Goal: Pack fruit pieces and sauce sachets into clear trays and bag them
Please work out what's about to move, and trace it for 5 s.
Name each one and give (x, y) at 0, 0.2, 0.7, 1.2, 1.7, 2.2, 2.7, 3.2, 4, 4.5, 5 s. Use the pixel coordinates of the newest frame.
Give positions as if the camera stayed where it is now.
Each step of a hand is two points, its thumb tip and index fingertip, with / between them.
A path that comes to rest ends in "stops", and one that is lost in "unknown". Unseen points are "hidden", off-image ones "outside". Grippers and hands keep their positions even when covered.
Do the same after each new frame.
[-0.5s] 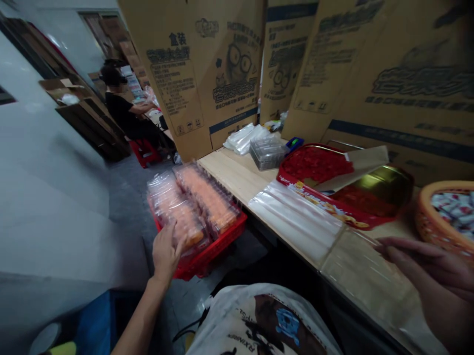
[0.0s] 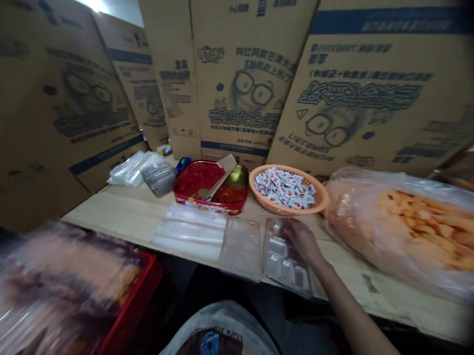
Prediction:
clear compartment tray: (287, 258) (287, 256) (290, 256) (294, 251) (301, 254) (303, 251) (305, 249) (306, 247) (270, 239) (251, 235) (236, 234)
orange mango-shaped piece: hidden hidden hidden hidden hidden (375, 205) (306, 218) (308, 224) (268, 212) (246, 212) (228, 210)
orange mango-shaped piece: hidden hidden hidden hidden hidden hidden hidden hidden (278, 204) (259, 213) (240, 210)
right hand: (286, 229)/(283, 223) (288, 227)/(283, 223) (291, 224)/(284, 222) (303, 221)/(298, 213) (400, 221)/(393, 217) (393, 209)/(396, 209) (321, 223)/(317, 225) (405, 203)/(394, 199) (286, 205)/(283, 203) (264, 210)/(263, 211) (271, 192)/(269, 195)

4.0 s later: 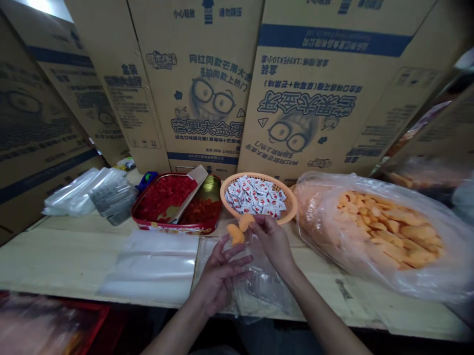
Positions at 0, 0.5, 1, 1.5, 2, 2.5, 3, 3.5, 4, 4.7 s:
clear compartment tray: (241, 266) (220, 264) (205, 263) (204, 259) (201, 262) (197, 267) (195, 269) (182, 277) (152, 268) (140, 251)
orange mango-shaped piece: (236, 234) (213, 236) (194, 235) (195, 232) (191, 235) (188, 234) (183, 240) (168, 247) (132, 246) (115, 237)
orange mango-shaped piece: (246, 222) (228, 234) (207, 233) (207, 230) (203, 232) (199, 235) (195, 238) (181, 243) (147, 241) (129, 230)
white and red sauce sachet: hidden hidden hidden hidden hidden hidden (184, 263) (168, 275) (133, 271) (122, 254)
white and red sauce sachet: hidden hidden hidden hidden hidden hidden (204, 245) (182, 268) (156, 257) (143, 241)
left hand: (241, 267)/(229, 236) (215, 269)/(211, 239) (191, 269)/(190, 238) (192, 264)/(191, 235) (189, 267)/(188, 237) (188, 277)/(188, 236) (177, 287)/(181, 243) (159, 298)/(165, 249) (124, 291)/(129, 250) (116, 271)/(116, 240)
right hand: (254, 222)/(252, 219) (233, 230)/(233, 231) (243, 203)/(242, 207) (243, 209)/(237, 206) (240, 204)/(241, 205) (191, 256)/(185, 262) (199, 250)/(198, 252) (181, 264)/(167, 265) (193, 216)/(192, 207) (198, 210)/(196, 211)

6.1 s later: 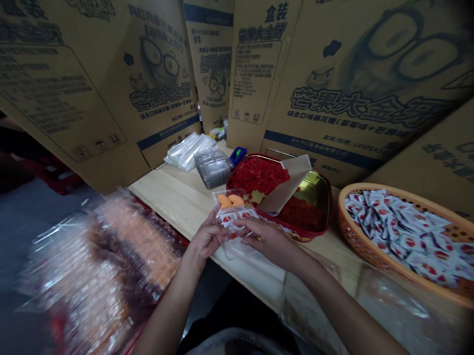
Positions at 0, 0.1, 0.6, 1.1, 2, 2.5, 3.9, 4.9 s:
clear compartment tray: (238, 225) (238, 225) (237, 220) (232, 213) (227, 211) (228, 211) (243, 244) (244, 259)
orange mango-shaped piece: (224, 201) (224, 201) (220, 199) (216, 194) (213, 194) (213, 193) (229, 216) (231, 228)
orange mango-shaped piece: (236, 200) (236, 200) (232, 197) (227, 192) (224, 192) (224, 192) (244, 214) (245, 228)
white and red sauce sachet: (228, 219) (228, 219) (224, 214) (221, 208) (218, 210) (218, 210) (231, 238) (232, 251)
white and red sauce sachet: (247, 215) (246, 215) (242, 210) (238, 203) (234, 204) (234, 205) (254, 234) (255, 248)
small orange candies: hidden (234, 241) (233, 241) (232, 232) (224, 232) (224, 233) (234, 271) (234, 287)
small orange candies: hidden (257, 240) (253, 230) (250, 227) (245, 221) (246, 222) (266, 262) (268, 282)
small red candies: hidden hidden hidden hidden hidden hidden (252, 265) (252, 282)
left hand: (227, 233)/(223, 203) (227, 233)/(222, 203) (224, 228)/(219, 202) (223, 220)/(217, 198) (218, 220)/(213, 197) (218, 220)/(213, 197) (227, 254)/(225, 219) (228, 270)/(227, 229)
right hand: (244, 239)/(233, 225) (255, 229)/(246, 220) (289, 221)/(290, 221) (247, 214)/(246, 216) (299, 215)/(289, 213) (261, 196)/(258, 198) (318, 240)/(311, 238) (293, 251)/(290, 242)

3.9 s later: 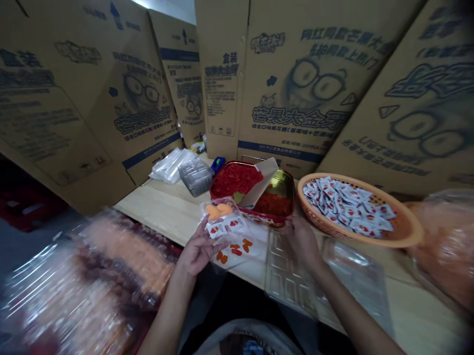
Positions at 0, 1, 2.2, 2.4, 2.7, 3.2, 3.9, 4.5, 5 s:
clear compartment tray: (227, 234) (230, 246) (230, 249) (227, 248) (231, 246) (228, 252) (230, 243) (236, 247) (236, 247)
orange mango-shaped piece: (213, 212) (215, 222) (220, 225) (219, 226) (223, 226) (219, 229) (224, 225) (228, 227) (228, 227)
orange mango-shaped piece: (224, 209) (227, 220) (231, 224) (229, 224) (233, 224) (228, 229) (233, 225) (237, 227) (237, 227)
white and red sauce sachet: (216, 230) (219, 242) (221, 243) (218, 244) (222, 244) (218, 246) (221, 239) (226, 243) (226, 243)
white and red sauce sachet: (235, 224) (237, 236) (239, 240) (236, 240) (240, 240) (236, 244) (238, 238) (243, 242) (243, 242)
small orange candies: (221, 257) (223, 272) (224, 275) (220, 275) (225, 273) (221, 273) (221, 262) (227, 268) (227, 268)
small orange candies: (247, 245) (250, 261) (251, 263) (247, 264) (250, 264) (245, 266) (244, 258) (249, 264) (249, 264)
small red candies: (236, 249) (238, 265) (240, 267) (236, 268) (240, 267) (235, 269) (234, 259) (240, 265) (240, 265)
clear tray lid: (290, 271) (290, 271) (290, 271) (290, 271) (290, 271) (290, 271) (293, 271) (293, 272) (305, 275)
left hand: (214, 242)/(210, 215) (216, 256)/(213, 225) (216, 253)/(215, 228) (217, 253)/(214, 229) (221, 252)/(216, 228) (217, 255)/(213, 231) (218, 241)/(210, 224) (273, 305)/(268, 299) (293, 289)/(295, 289)
right hand: (286, 222)/(281, 222) (270, 236)/(268, 230) (295, 227)/(297, 231) (278, 233)/(284, 232) (278, 233)/(288, 229) (287, 237)/(286, 235) (293, 309)/(286, 282) (294, 316)/(287, 290) (311, 324)/(309, 294)

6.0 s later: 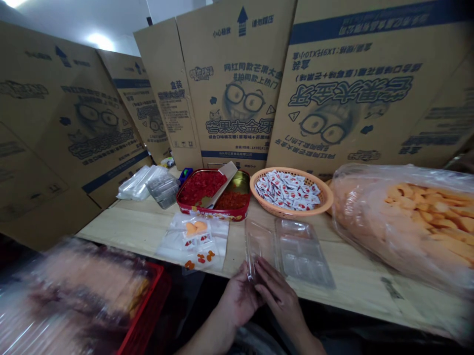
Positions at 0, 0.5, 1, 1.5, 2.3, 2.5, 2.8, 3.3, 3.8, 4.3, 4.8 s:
clear compartment tray: (198, 243) (198, 243) (198, 243) (198, 243) (191, 242) (196, 245) (194, 248) (257, 251) (268, 252) (248, 243) (283, 221)
orange mango-shaped piece: (191, 228) (191, 228) (191, 228) (191, 228) (185, 229) (188, 228) (187, 229) (256, 225) (274, 219) (252, 210) (293, 199)
orange mango-shaped piece: (201, 227) (201, 227) (201, 227) (201, 227) (196, 227) (199, 227) (199, 226) (271, 232) (288, 230) (266, 220) (305, 210)
white and red sauce sachet: (190, 243) (190, 243) (190, 243) (190, 243) (186, 243) (186, 243) (183, 247) (247, 238) (263, 233) (239, 229) (276, 207)
white and red sauce sachet: (205, 239) (205, 239) (205, 239) (205, 239) (200, 239) (203, 238) (202, 242) (269, 251) (283, 252) (261, 242) (292, 226)
small orange candies: (190, 264) (190, 264) (190, 264) (190, 264) (191, 265) (191, 266) (187, 271) (238, 261) (248, 254) (225, 254) (255, 221)
small orange candies: (210, 256) (210, 256) (210, 256) (210, 256) (213, 256) (214, 256) (211, 265) (266, 279) (274, 279) (254, 274) hidden
small red candies: (201, 258) (201, 258) (201, 258) (201, 258) (203, 260) (204, 260) (200, 268) (251, 270) (261, 265) (239, 264) (266, 234)
clear tray lid: (261, 252) (262, 253) (256, 251) (257, 255) (191, 243) (196, 245) (194, 248) (256, 251) (267, 252) (247, 243) (283, 221)
clear plastic bag: (194, 241) (194, 241) (194, 241) (194, 241) (194, 241) (194, 241) (194, 241) (197, 242) (215, 226) (234, 280) (238, 272)
left hand: (250, 263)/(256, 264) (249, 262)/(258, 265) (256, 280)/(250, 255) (253, 276)/(235, 243) (186, 246)/(181, 235) (186, 246)/(182, 234) (187, 243)/(180, 233) (205, 233)/(209, 228) (202, 224)/(205, 225) (230, 245)/(231, 238) (226, 240)/(222, 244)
right hand: (260, 286)/(256, 265) (259, 286)/(256, 265) (255, 289)/(255, 266) (290, 269)/(286, 249) (189, 275)/(185, 255) (205, 236)/(206, 227) (200, 235)/(201, 238) (266, 246)/(266, 243) (281, 245)/(280, 243) (260, 235)/(259, 232) (295, 220)/(294, 214)

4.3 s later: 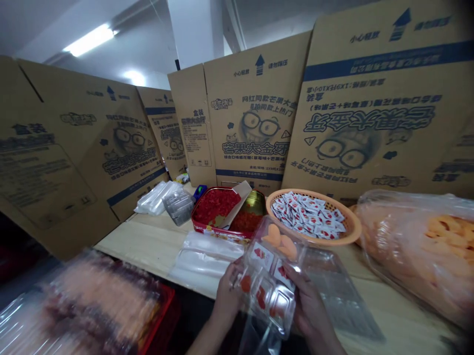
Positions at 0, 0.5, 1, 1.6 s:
clear compartment tray: (270, 273) (308, 250) (295, 220) (277, 235)
orange mango-shaped piece: (273, 236) (317, 226) (310, 202) (285, 208)
orange mango-shaped piece: (288, 248) (332, 240) (322, 216) (300, 219)
white and red sauce sachet: (261, 255) (300, 234) (290, 209) (267, 225)
white and red sauce sachet: (284, 273) (318, 257) (303, 229) (286, 242)
small orange candies: (245, 283) (277, 248) (264, 246) (248, 242)
small orange candies: (277, 311) hidden hidden (271, 264)
small red candies: (261, 297) (289, 263) (276, 259) (259, 254)
clear tray lid: (270, 273) (308, 250) (295, 220) (277, 235)
clear plastic bag: (256, 316) (259, 307) (270, 290) (255, 287)
left hand: (251, 273)/(251, 265) (246, 267)/(240, 271) (251, 276)/(242, 274) (239, 264)/(234, 267)
right hand: (284, 264)/(282, 261) (322, 251)/(320, 244) (306, 225)/(311, 219) (290, 239)/(290, 233)

